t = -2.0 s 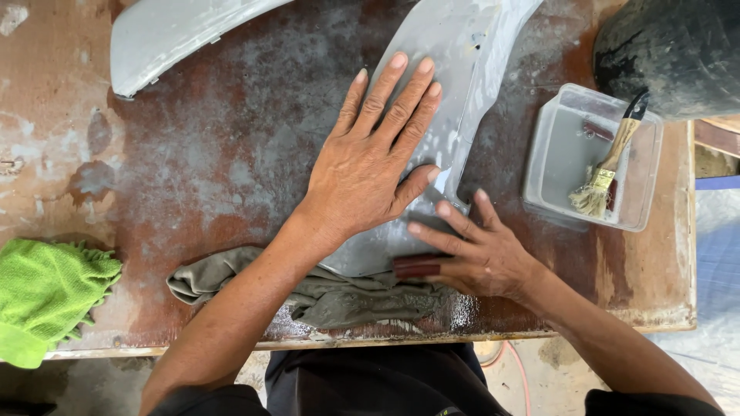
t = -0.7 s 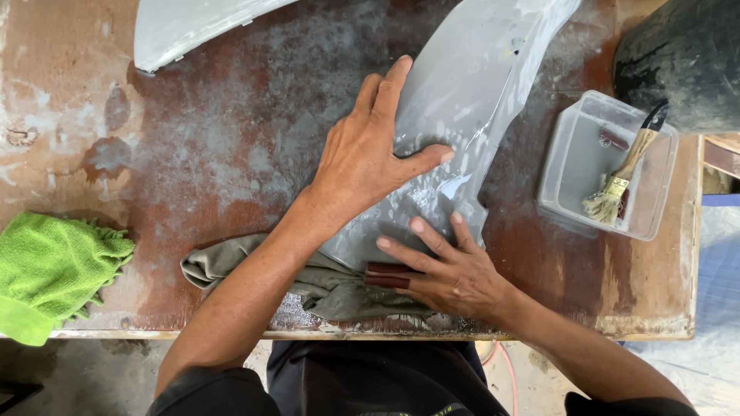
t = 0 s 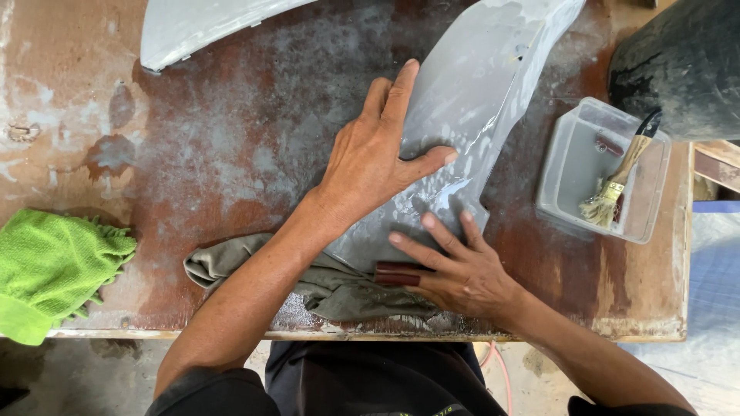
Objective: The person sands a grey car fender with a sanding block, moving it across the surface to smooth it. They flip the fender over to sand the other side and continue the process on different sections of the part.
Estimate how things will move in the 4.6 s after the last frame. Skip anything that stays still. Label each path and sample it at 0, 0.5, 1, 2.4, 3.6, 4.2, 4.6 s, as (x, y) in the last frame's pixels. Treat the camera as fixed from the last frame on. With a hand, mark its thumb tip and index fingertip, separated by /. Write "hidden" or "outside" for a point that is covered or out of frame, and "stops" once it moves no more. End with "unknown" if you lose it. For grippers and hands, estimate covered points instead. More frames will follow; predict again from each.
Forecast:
grey curved fender panel: (451, 136) (445, 136) (448, 140) (460, 143) (466, 147) (467, 149) (468, 154)
dark red sanding block: (399, 275) (421, 236) (445, 201) (475, 184) (523, 105) (534, 64) (522, 70)
left hand: (448, 154)/(408, 64) (439, 139)/(402, 66) (423, 125)/(407, 71) (426, 125)/(426, 67) (419, 119)/(428, 70) (423, 119)/(430, 69) (428, 124)/(432, 70)
right hand: (411, 282)/(396, 267) (419, 233)/(402, 223) (445, 210)/(437, 199) (471, 199)/(462, 187) (523, 119)/(505, 100) (529, 84)/(515, 63) (521, 83)/(505, 74)

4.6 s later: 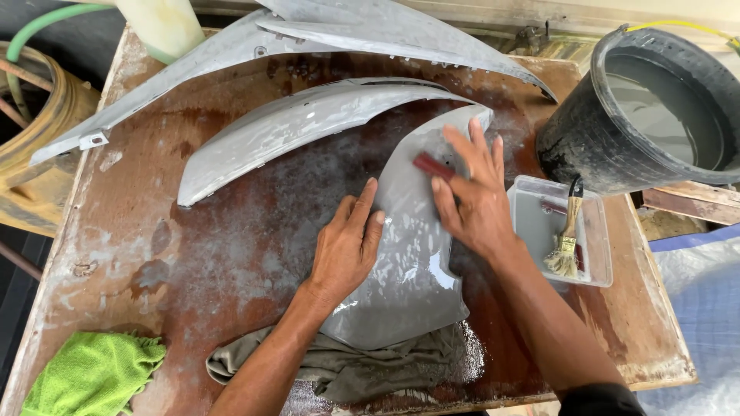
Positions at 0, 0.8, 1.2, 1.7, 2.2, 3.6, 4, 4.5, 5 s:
dark red sanding block: (435, 168) (416, 205) (418, 176) (410, 182) (418, 207) (435, 279) (442, 307) (431, 320) (417, 339)
left hand: (378, 216)/(373, 179) (364, 213)/(373, 182) (361, 215)/(373, 188) (360, 216)/(374, 188) (363, 213)/(373, 190) (365, 215)/(373, 192) stops
right hand: (436, 176)/(426, 171) (415, 215)/(403, 203) (416, 188)/(413, 191) (410, 196)/(410, 197) (418, 219)/(410, 210) (435, 290)/(425, 277) (444, 323)/(434, 310) (433, 334)/(425, 323) (418, 352)/(408, 339)

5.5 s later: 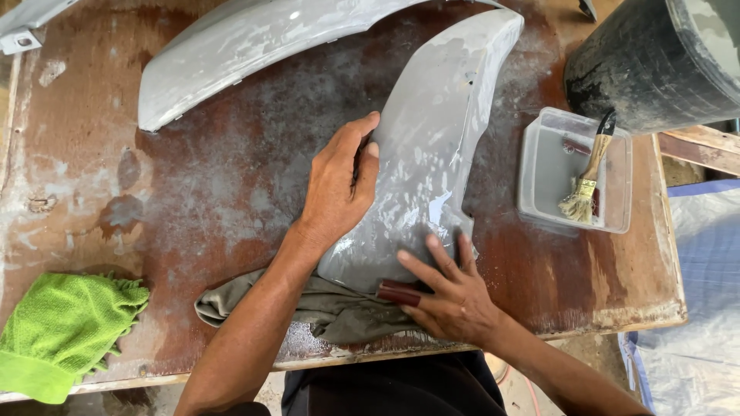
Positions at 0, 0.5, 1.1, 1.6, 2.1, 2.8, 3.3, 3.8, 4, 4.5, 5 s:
dark red sanding block: (401, 294) (393, 294) (386, 263) (392, 240) (406, 232) (411, 219) (424, 206) (434, 199) (416, 246) (416, 223) (405, 227)
right hand: (405, 303)/(389, 290) (394, 305)/(387, 290) (388, 277)/(398, 267) (393, 254)/(402, 247) (406, 244)/(405, 234) (410, 234)/(405, 220) (423, 222)/(415, 208) (432, 216)/(420, 197) (417, 261)/(420, 251) (416, 235)/(416, 229) (407, 239)/(406, 232)

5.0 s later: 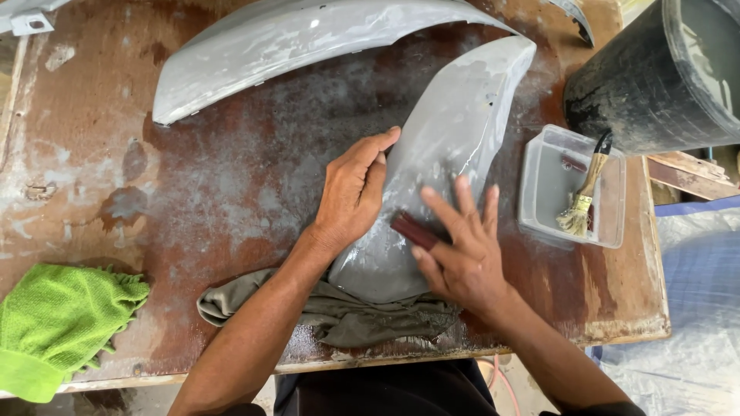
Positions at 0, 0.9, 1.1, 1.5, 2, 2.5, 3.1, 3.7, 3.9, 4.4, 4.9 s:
grey curved fender panel: (432, 173) (431, 176) (432, 176) (432, 176) (434, 179) (465, 186) (457, 165) (457, 165) (457, 165) (445, 176) (421, 180)
dark red sanding block: (414, 231) (403, 230) (397, 243) (391, 279) (407, 258) (513, 204) (574, 171) (552, 170) (554, 168) (472, 143) (476, 88)
left hand: (379, 158)/(397, 137) (373, 164)/(396, 137) (375, 164)/(399, 138) (374, 164)/(398, 136) (376, 165)/(399, 139) (413, 175)/(426, 131) (503, 252)/(505, 207) (564, 228)/(515, 208) (559, 231)/(541, 204) (428, 114)/(420, 84) (389, 118)/(409, 104)
right hand: (417, 242)/(414, 236) (400, 243)/(405, 242) (398, 254)/(402, 247) (391, 290)/(386, 275) (407, 272)/(409, 258) (510, 218)/(494, 208) (565, 184)/(557, 191) (549, 175)/(549, 185) (550, 179)/(552, 190) (473, 166)/(471, 174) (472, 109)/(466, 123)

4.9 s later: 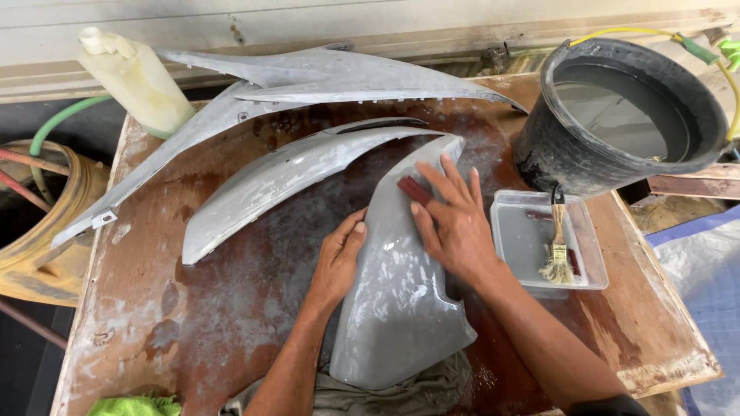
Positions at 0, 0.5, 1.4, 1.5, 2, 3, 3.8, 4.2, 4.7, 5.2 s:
dark red sanding block: (415, 191) (399, 186) (373, 175) (354, 203) (372, 167) (425, 134) (438, 133) (442, 135) (380, 166) (363, 193)
left hand: (359, 227)/(375, 211) (374, 244)/(374, 212) (377, 243)/(375, 243) (376, 243)/(372, 247) stops
right hand: (415, 207)/(420, 214) (395, 202)/(400, 202) (374, 186)/(392, 192) (357, 210)/(378, 216) (372, 165)/(396, 183) (424, 137)/(447, 152) (439, 138)/(466, 142) (443, 139)/(470, 144) (381, 169)/(406, 177) (369, 201)/(388, 208)

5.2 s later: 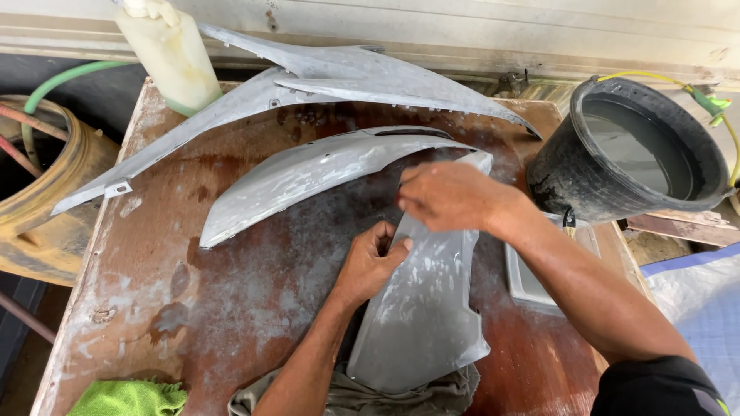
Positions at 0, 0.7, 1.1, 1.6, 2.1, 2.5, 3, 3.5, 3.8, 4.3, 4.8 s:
grey curved fender panel: (428, 275) (429, 274) (419, 271) (417, 278) (415, 277) (415, 277) (414, 292) (417, 278) (417, 288) (417, 276) (418, 275)
dark red sanding block: (401, 193) (396, 203) (410, 172) (390, 208) (385, 214) (381, 225) (368, 254) (379, 227) (376, 245) (397, 209) (436, 169)
left hand: (408, 245)/(399, 251) (407, 244)/(398, 250) (403, 273)/(393, 264) (401, 294)/(380, 296) stops
right hand: (408, 202)/(424, 210) (405, 210)/(418, 217) (412, 183)/(431, 188) (397, 217)/(409, 221) (393, 224)/(401, 226) (386, 234)/(397, 241) (376, 262)/(386, 262) (387, 242)/(398, 243) (380, 253)/(395, 258) (407, 224)/(404, 219) (435, 183)/(450, 208)

